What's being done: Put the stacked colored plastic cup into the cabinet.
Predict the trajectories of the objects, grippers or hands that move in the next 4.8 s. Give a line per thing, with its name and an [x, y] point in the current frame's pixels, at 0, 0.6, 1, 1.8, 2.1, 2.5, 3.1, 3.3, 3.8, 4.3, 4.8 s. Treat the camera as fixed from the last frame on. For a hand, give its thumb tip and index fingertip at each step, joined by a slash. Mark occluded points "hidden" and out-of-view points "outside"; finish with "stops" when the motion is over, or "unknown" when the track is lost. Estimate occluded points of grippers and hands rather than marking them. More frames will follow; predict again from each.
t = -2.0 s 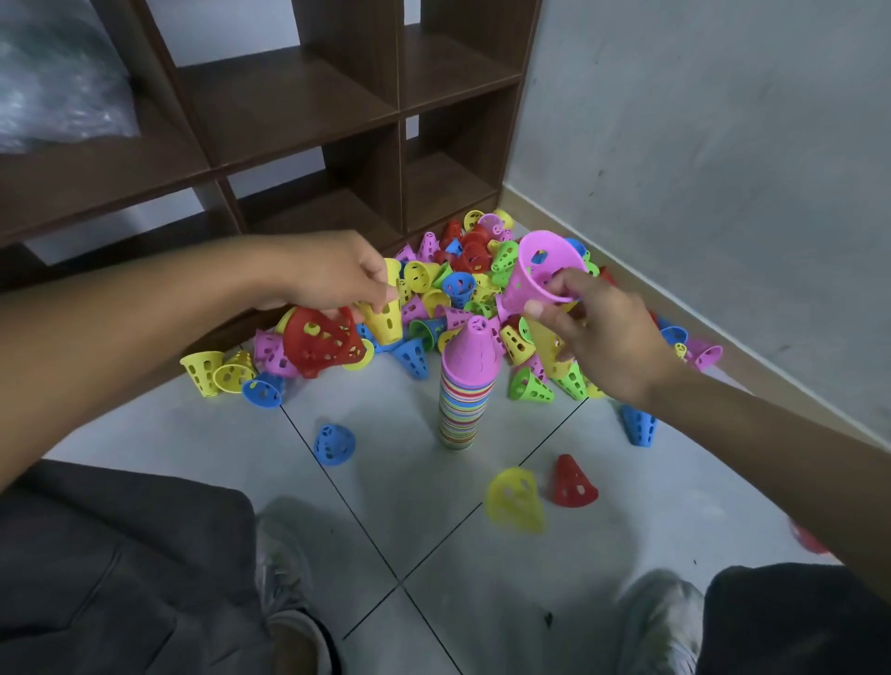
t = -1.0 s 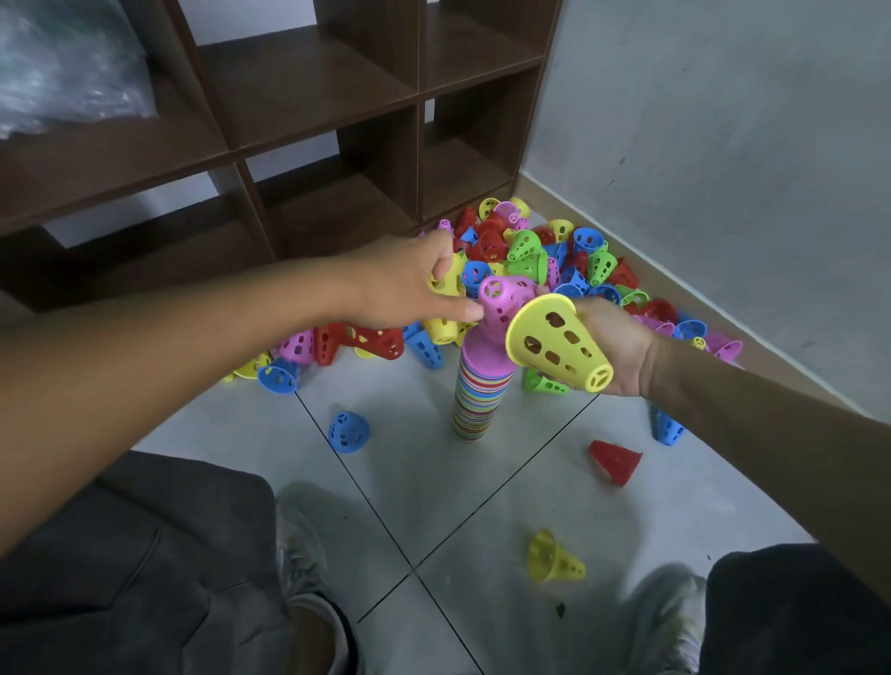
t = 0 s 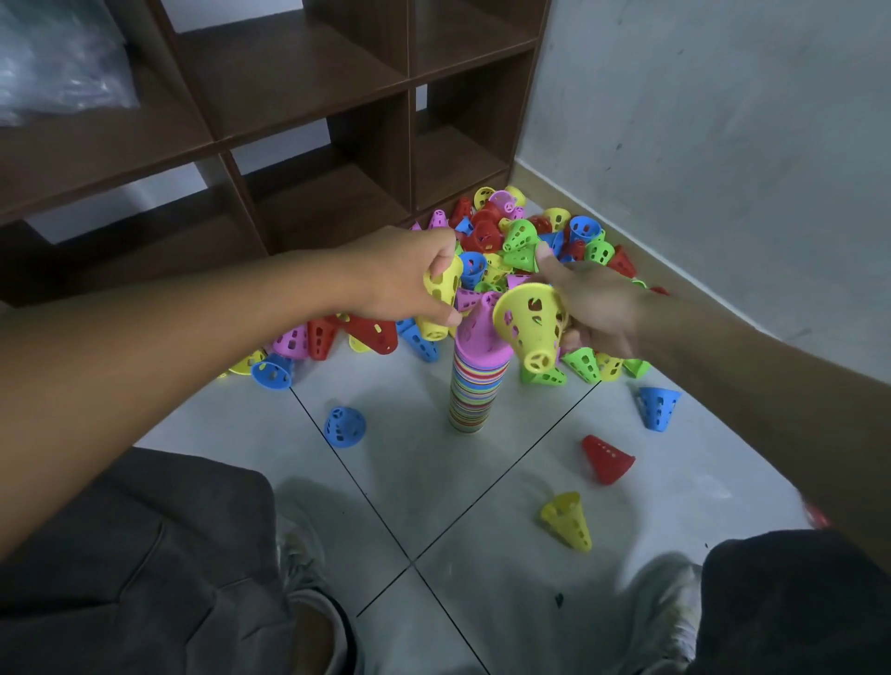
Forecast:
yellow perforated plastic cup: [532, 323] [485, 326] [485, 326] [485, 326] [485, 326] hidden hidden hidden hidden hidden hidden
yellow perforated plastic cup: [440, 292] [442, 282] [449, 237] [512, 241] [505, 268] [488, 329] [488, 329] [488, 329] hidden hidden hidden
red perforated plastic cup: [370, 333] [367, 330] [390, 296] [406, 275] [416, 244] [458, 238] [500, 261] [495, 254] [493, 336] stops
yellow perforated plastic cup: [567, 519] [567, 519] [567, 519] [567, 519] [567, 519] [567, 519] [567, 519] [567, 519] [567, 519] [567, 519] [566, 553]
left hand: [462, 319]/[434, 272] [464, 328]/[435, 268] [479, 252]/[445, 219] [452, 186]/[436, 181] [431, 151]/[427, 146] [460, 147]/[452, 126] [456, 217]/[447, 204] [448, 217]/[440, 211] [556, 282]/[549, 279] [619, 491]/[621, 460] [574, 606]/[592, 535]
right hand: [536, 243]/[522, 294] [493, 248]/[496, 272] [504, 238]/[495, 232] [540, 226]/[553, 233] [526, 249]/[542, 244] [495, 265]/[506, 234] [530, 263]/[534, 243] [524, 253]/[535, 224] [559, 279]/[565, 257] [778, 415]/[781, 399] [862, 614]/[876, 584]

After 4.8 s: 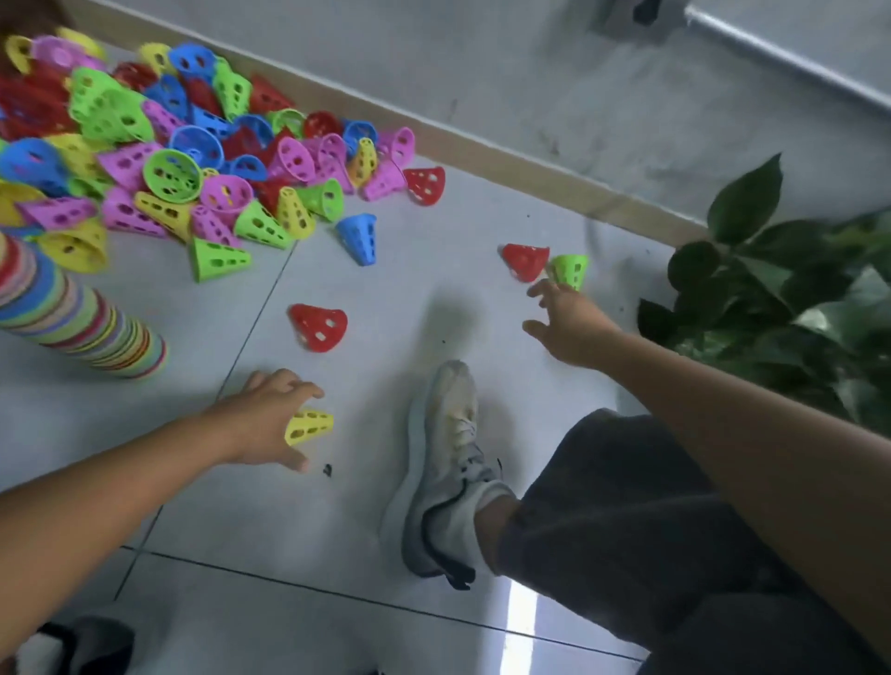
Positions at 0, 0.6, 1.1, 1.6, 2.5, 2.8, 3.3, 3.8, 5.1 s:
yellow perforated plastic cup: [306, 426] [336, 351] [329, 317] [312, 286] [324, 275] [323, 279] [296, 259] [158, 76] outside
red perforated plastic cup: [317, 327] [323, 293] [320, 245] [315, 235] [309, 230] [308, 229] [289, 206] hidden hidden
red perforated plastic cup: [525, 260] [525, 260] [523, 257] [507, 261] [467, 253] [429, 256] [392, 224] [300, 20] outside
green perforated plastic cup: [568, 271] [568, 267] [555, 257] [559, 245] hidden hidden hidden hidden hidden
blue perforated plastic cup: [358, 238] [358, 238] [358, 238] [358, 238] [361, 254] [358, 257] [333, 240] [213, 38] outside
left hand: [314, 470]/[323, 394] [329, 373]/[354, 297] [337, 331]/[341, 251] [321, 296]/[329, 218] [348, 269]/[347, 245] [346, 270]/[340, 254] [317, 246]/[299, 237] [174, 31]/[127, 20] unknown
right hand: [525, 323]/[532, 294] [541, 306]/[564, 262] [512, 265]/[547, 235] [495, 270]/[520, 250] [458, 263]/[477, 236] [425, 265]/[437, 238] [382, 238]/[398, 210] [271, 29]/[299, 19] outside

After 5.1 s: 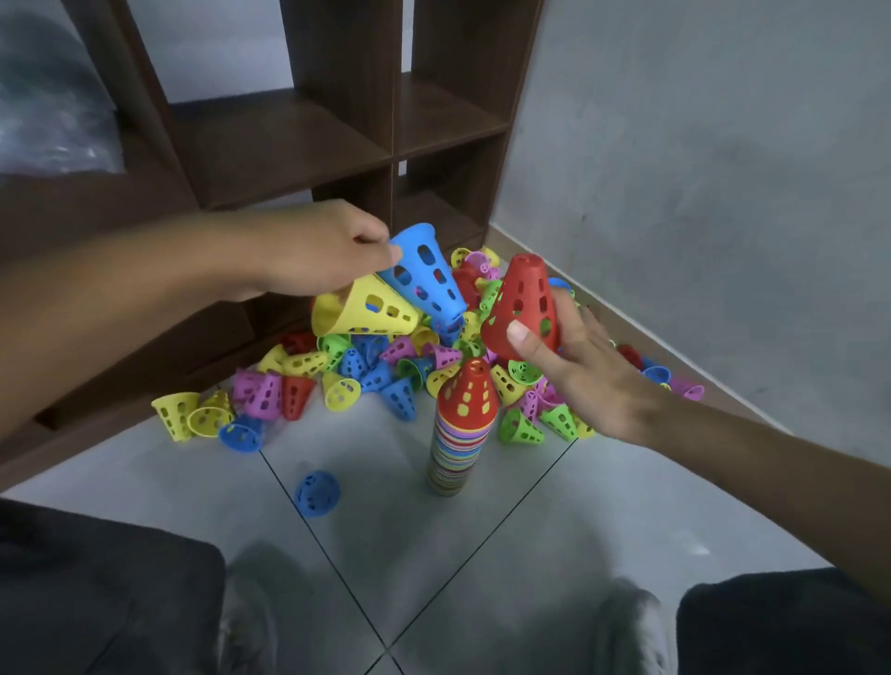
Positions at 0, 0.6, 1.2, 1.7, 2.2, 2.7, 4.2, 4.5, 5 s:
yellow perforated plastic cup: [368, 309] [374, 337] [379, 345] [368, 354] [359, 353] [356, 356] [408, 319] [404, 321] [399, 320]
red perforated plastic cup: [522, 309] [471, 389] [468, 397] [468, 397] [468, 397] hidden hidden hidden hidden
green perforated plastic cup: hidden [506, 354] [521, 354] [524, 303] [479, 320] [474, 391] [467, 393] [467, 393] hidden
blue perforated plastic cup: [425, 276] [423, 314] [428, 323] [420, 336] [410, 335] [410, 339] [500, 273] [490, 355] [462, 397]
left hand: [408, 245]/[389, 283] [414, 285]/[382, 309] [421, 294]/[394, 319] [414, 303]/[392, 327] [402, 306]/[375, 330] [404, 313]/[381, 337] [442, 280]/[432, 288] [438, 281]/[425, 287] [431, 279]/[419, 286]
right hand: [515, 319]/[521, 288] [467, 404]/[475, 358] [513, 395]/[519, 342] [560, 280]/[556, 302] [510, 334]/[510, 334] [502, 386]/[498, 402] [478, 278]/[483, 258] [477, 377]/[472, 337] [458, 425]/[454, 372]

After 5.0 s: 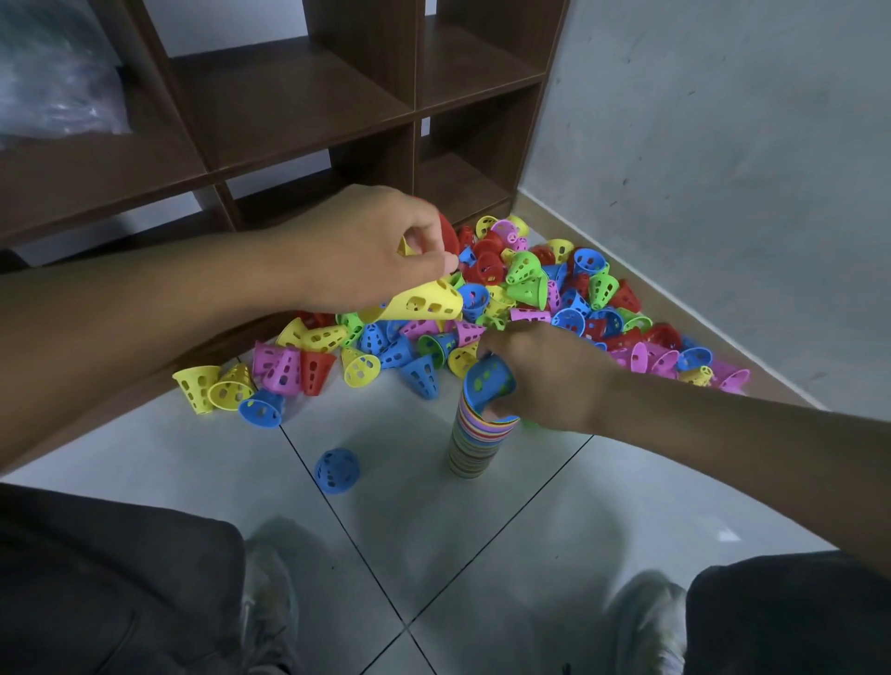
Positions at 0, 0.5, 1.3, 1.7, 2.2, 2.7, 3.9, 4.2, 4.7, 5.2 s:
yellow perforated plastic cup: [420, 301] [424, 309] [457, 288] [419, 288] [411, 298] [417, 298] [525, 305] [515, 358] [500, 374] [503, 378]
red perforated plastic cup: [445, 234] [471, 255] [523, 240] [546, 268] [503, 376] [498, 400] [498, 400] [498, 400] hidden hidden
left hand: [457, 254]/[443, 261] [463, 248]/[461, 271] [478, 216]/[494, 237] [456, 222]/[459, 237] [454, 236]/[451, 251] [454, 226]/[448, 250] [464, 259]/[464, 267] [469, 269]/[464, 276] [476, 272]/[470, 282] [610, 333]/[600, 335]
right hand: [483, 414]/[480, 356] [499, 304]/[494, 261] [532, 229]/[492, 241] [538, 286]/[522, 253] [503, 402]/[482, 350] [480, 371]/[470, 300] [536, 323]/[528, 272] [515, 373]/[504, 318] [495, 391]/[497, 334] [632, 376]/[638, 343]

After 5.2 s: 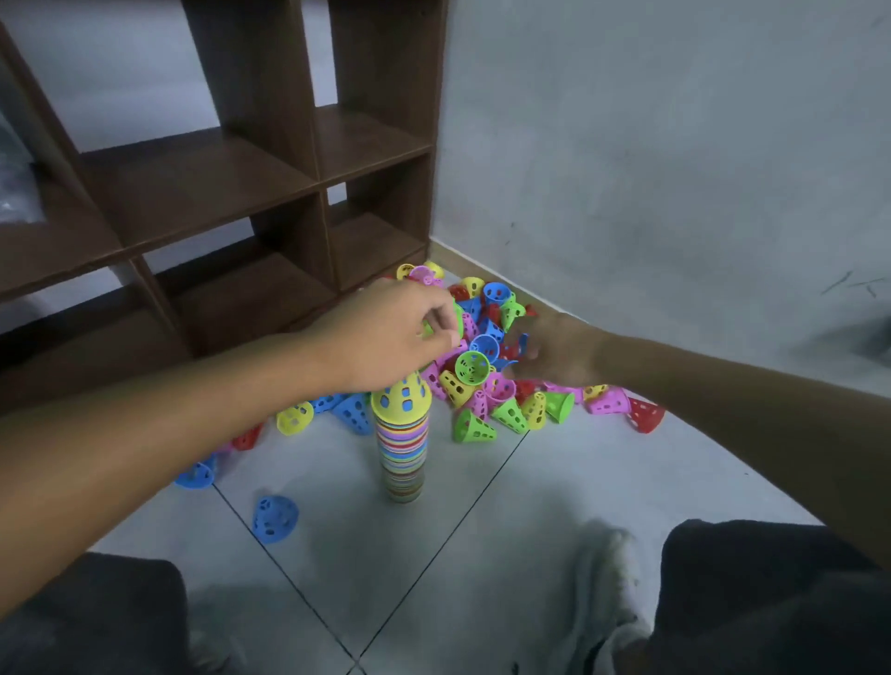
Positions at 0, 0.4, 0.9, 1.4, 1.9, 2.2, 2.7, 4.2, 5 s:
bunch of pink and green plastic cups: hidden hidden [492, 387] [492, 387] [487, 392] [483, 389] [480, 364] [479, 344] [372, 194]
green perforated plastic cup: [510, 415] [510, 415] [510, 415] [510, 415] [510, 415] [509, 416] [491, 463] stops
yellow perforated plastic cup: [535, 409] [535, 409] [535, 409] [535, 409] [528, 397] [529, 384] [512, 407] [518, 397] [464, 294]
pink perforated plastic cup: hidden hidden [537, 367] [537, 367] [537, 367] [535, 365] [536, 376] [542, 357] [481, 227]
green perforated plastic cup: [558, 405] [558, 405] [558, 405] hidden hidden hidden [543, 416] hidden hidden
left hand: [454, 333]/[450, 336] [536, 400]/[530, 379] [497, 446]/[500, 392] [489, 437]/[487, 393] [491, 437]/[481, 400] [493, 422]/[476, 397] [498, 397]/[471, 373] [502, 371]/[471, 351] [406, 251]/[375, 205]
right hand: [502, 372]/[509, 347] [574, 402]/[580, 380] [544, 415]/[539, 366] [529, 424]/[520, 372] [521, 412]/[519, 372] [518, 399]/[521, 369] [530, 397]/[536, 373] [511, 381]/[528, 352] [450, 269]/[459, 218]

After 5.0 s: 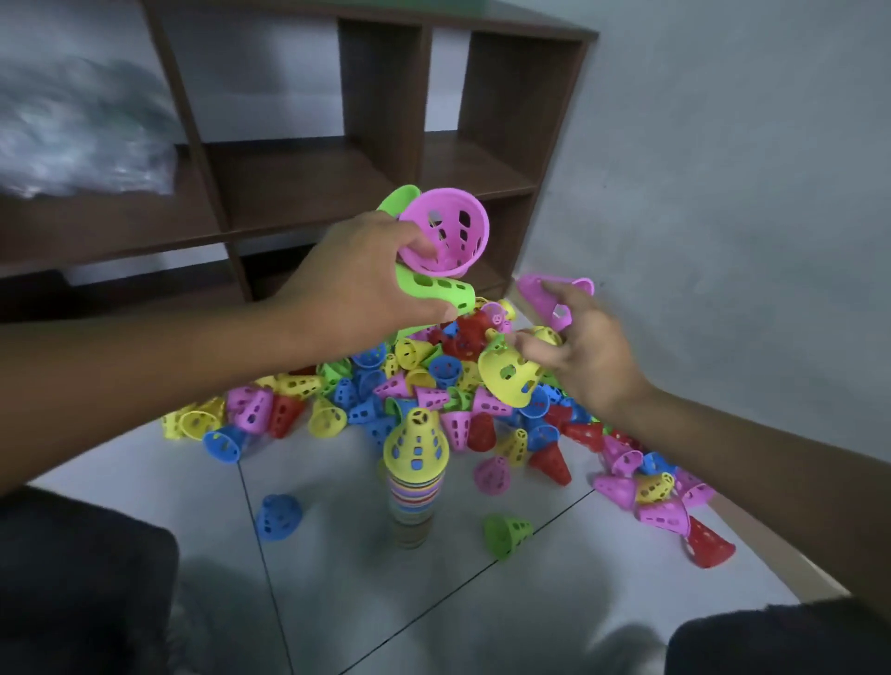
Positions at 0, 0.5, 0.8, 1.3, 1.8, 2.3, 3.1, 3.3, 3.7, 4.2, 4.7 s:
bunch of pink and green plastic cups: [437, 245] [350, 266] [346, 269] [348, 265] [352, 271] [395, 292] [422, 349] [426, 354] [425, 355] [402, 316] [396, 298]
yellow perforated plastic cup: [512, 367] [409, 426] [400, 447] [396, 451] [405, 446] [405, 446] hidden hidden hidden hidden hidden
pink perforated plastic cup: [554, 296] [426, 327] [409, 346] [409, 339] [454, 311] [443, 380] [409, 450] stops
green perforated plastic cup: hidden hidden hidden hidden [500, 393] [493, 444] [467, 507] [465, 507] [475, 489] [490, 372] [463, 353]
left hand: [455, 312]/[439, 255] [350, 324]/[348, 270] [345, 329]/[347, 274] [347, 324]/[349, 271] [357, 325]/[356, 273] [399, 351]/[404, 295] [424, 418]/[421, 353] [426, 422]/[423, 357] [426, 415]/[419, 357] [429, 371]/[411, 326] [445, 334]/[420, 310]
right hand: [506, 334]/[534, 281] [397, 405]/[418, 320] [386, 427]/[396, 344] [381, 402]/[402, 335] [495, 299]/[499, 283] [474, 361]/[464, 360] [451, 454]/[445, 446] [449, 453]/[443, 448] [459, 444]/[451, 430] [499, 319]/[504, 301] [450, 336]/[452, 296]

